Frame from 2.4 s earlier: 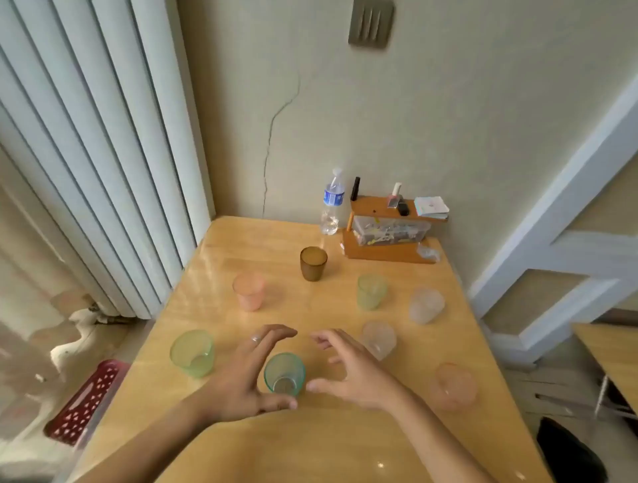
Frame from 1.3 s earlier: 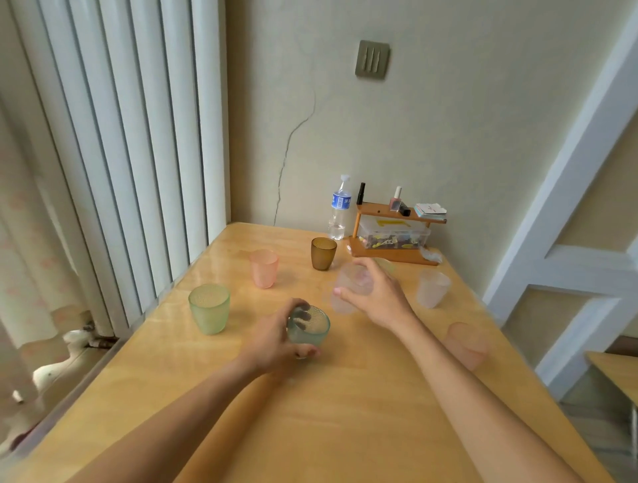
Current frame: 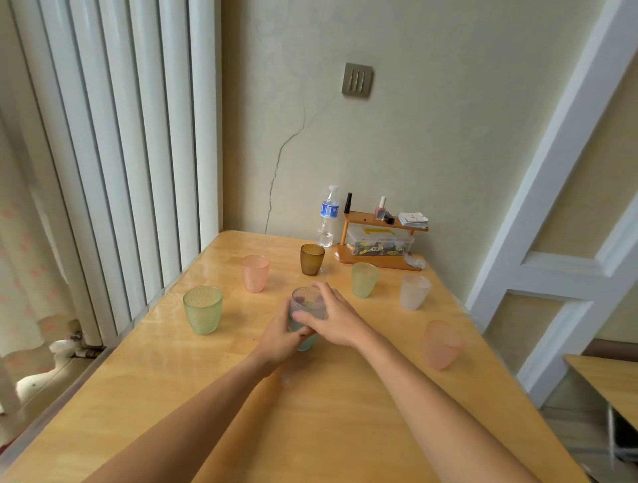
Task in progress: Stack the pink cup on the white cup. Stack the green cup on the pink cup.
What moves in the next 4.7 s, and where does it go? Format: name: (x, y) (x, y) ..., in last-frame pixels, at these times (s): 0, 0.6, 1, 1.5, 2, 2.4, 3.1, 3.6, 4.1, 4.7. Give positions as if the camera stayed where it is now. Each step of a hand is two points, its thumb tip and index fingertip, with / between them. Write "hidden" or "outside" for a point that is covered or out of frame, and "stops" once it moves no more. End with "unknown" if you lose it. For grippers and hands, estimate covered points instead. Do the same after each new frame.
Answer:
white plastic cup: (307, 307) (309, 309) (306, 310) (300, 316) (301, 318) (302, 315) (304, 315) (306, 320) (306, 322) hidden
pink plastic cup: (442, 345) (447, 336) (365, 289) (304, 291) (308, 294) (309, 294) (308, 294) (313, 304) (309, 308) (306, 300)
green plastic cup: (203, 310) (203, 310) (203, 310) (203, 310) (203, 310) (204, 305) (246, 271) (312, 270) (307, 278) (306, 274)
left hand: (316, 329)/(308, 301) (329, 317)/(306, 284) (327, 324)/(303, 292) (324, 324)/(305, 294) (307, 335)/(285, 291) (228, 308)/(185, 284) (263, 278)/(230, 255) (329, 283)/(301, 251) (321, 299)/(302, 266) (319, 302)/(303, 271)
right hand: (295, 312)/(309, 282) (411, 337)/(430, 320) (347, 290)/(366, 271) (289, 301)/(302, 273) (287, 306)/(316, 273) (289, 304)/(317, 277) (283, 310)/(307, 282) (286, 308)/(311, 290) (286, 321)/(307, 300) (289, 317)/(305, 303)

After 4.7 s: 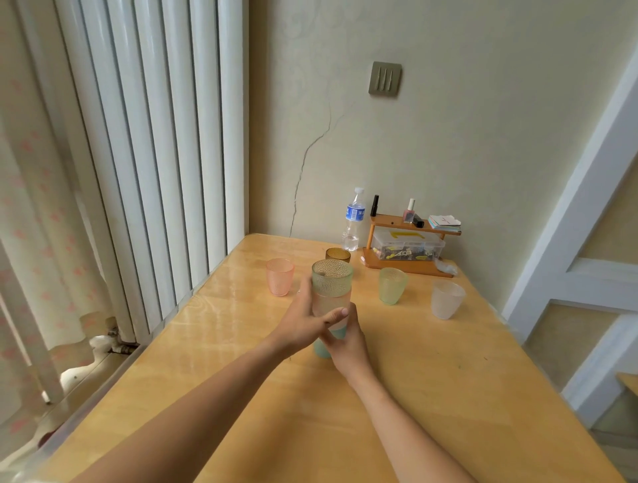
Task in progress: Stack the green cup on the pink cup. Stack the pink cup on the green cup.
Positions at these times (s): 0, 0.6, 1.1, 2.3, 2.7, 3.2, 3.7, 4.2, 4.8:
pink plastic cup: (280, 277) (280, 277) (280, 277) (306, 230) (337, 248) (335, 259) stops
green plastic cup: (393, 286) (393, 286) (393, 286) (393, 286) (393, 286) (393, 286) (393, 286) (392, 282) (364, 205)
left hand: (346, 310)/(329, 277) (340, 287)/(326, 266) (331, 285)/(327, 267) (318, 228)/(295, 211) (349, 255)/(329, 229) (345, 279)/(332, 257) (342, 285)/(326, 264) (344, 280)/(327, 261) (340, 285)/(326, 265)
right hand: (314, 325)/(331, 309) (308, 315)/(327, 299) (307, 317)/(326, 299) (306, 317)/(325, 303) (307, 316)/(328, 301) (310, 322)/(331, 301) (378, 289)/(390, 282) (381, 288)/(407, 280) (352, 212)/(380, 188)

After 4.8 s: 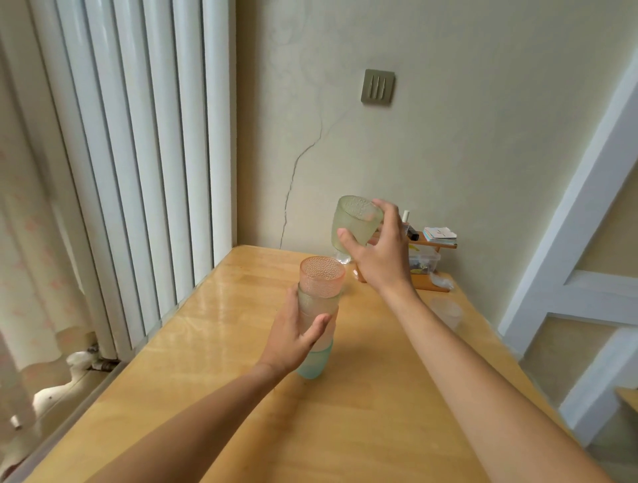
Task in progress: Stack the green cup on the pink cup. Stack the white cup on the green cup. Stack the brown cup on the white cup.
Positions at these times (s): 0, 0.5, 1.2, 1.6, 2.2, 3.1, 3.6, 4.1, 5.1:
blue plastic cup: (313, 362) (312, 364) (318, 347) stops
white plastic cup: (317, 344) (315, 341) (321, 328) stops
pink plastic cup: (318, 330) (323, 315) stops
green plastic cup: (318, 307) (318, 307) (322, 300) (327, 300) (326, 303) (323, 305) (326, 304) (322, 287) (333, 295)
pink plastic cup: (322, 277) (318, 292) (323, 283) (328, 285) (326, 283) (323, 284) (325, 288) (319, 270) (334, 277)
green plastic cup: (355, 223) (320, 263) (329, 254) (331, 254) (329, 254) (323, 263) (325, 271) (318, 248) (337, 256)
white plastic cup: (448, 315) (448, 315) (448, 315) (448, 315) (432, 313) (324, 235) (327, 238) (318, 223) (341, 229)
brown plastic cup: (331, 273) (331, 273) (331, 273) (331, 273) (331, 273) (331, 273) (331, 273) (331, 273) (358, 260)
left hand: (328, 310)/(314, 287) (330, 363)/(310, 309) (343, 303)/(308, 262) (348, 268)/(329, 248) (345, 271)/(325, 250) (344, 285)/(323, 254) (346, 280)/(314, 239) (333, 245)/(313, 224) (353, 257)/(333, 227)
right hand: (341, 230)/(371, 205) (307, 282)/(332, 242) (314, 262)/(338, 237) (373, 266)/(375, 264) (416, 305)/(440, 293) (306, 243)/(322, 215) (304, 249)/(329, 217) (352, 257)/(350, 262) (362, 258)/(365, 257)

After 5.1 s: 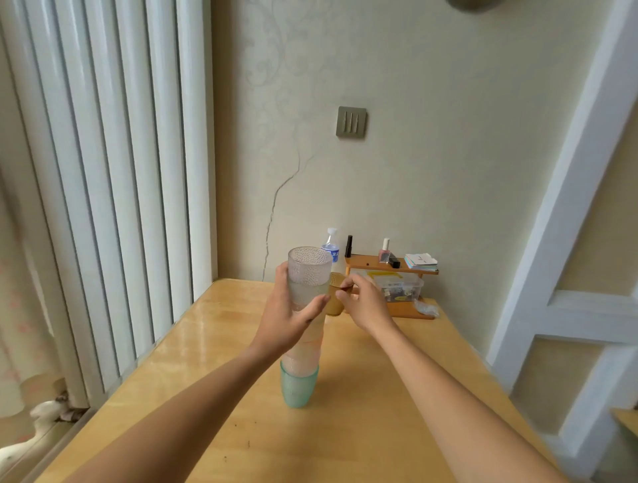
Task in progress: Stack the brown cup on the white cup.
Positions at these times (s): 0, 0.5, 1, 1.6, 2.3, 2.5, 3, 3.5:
blue plastic cup: (298, 388) (298, 388) (298, 388) (298, 388) (298, 388) (298, 388) (296, 390) (303, 346)
white plastic cup: (300, 367) (300, 367) (300, 367) (300, 367) (300, 367) (300, 367) (297, 368) (306, 327)
pink plastic cup: (303, 352) (303, 352) (303, 352) (303, 352) (303, 352) (303, 352) (299, 348) (309, 312)
green plastic cup: (307, 335) (303, 339) (301, 339) (301, 340) (301, 341) (301, 339) (301, 330) (311, 297)
pink plastic cup: (307, 316) (302, 318) (302, 318) (303, 321) (302, 321) (302, 319) (303, 312) (312, 282)
green plastic cup: (308, 296) (303, 299) (303, 300) (303, 301) (302, 300) (302, 297) (304, 291) (315, 265)
white plastic cup: (310, 268) (301, 273) (301, 273) (300, 277) (297, 279) (298, 279) (304, 272) (316, 248)
brown plastic cup: (335, 295) (331, 238) (308, 230) (301, 239) (304, 251) (305, 250) (308, 246) (320, 228)
left hand: (326, 294)/(305, 263) (323, 301)/(297, 268) (323, 302)/(300, 269) (324, 302)/(300, 267) (323, 309)/(299, 272) (324, 322)/(303, 285) (302, 393)/(296, 347) (311, 347)/(303, 310)
right hand: (340, 292)/(342, 291) (339, 235)/(343, 232) (317, 224)/(323, 223) (308, 237)/(315, 234) (291, 266)/(317, 241) (289, 275)/(323, 235) (283, 356)/(307, 326) (295, 317)/(315, 294)

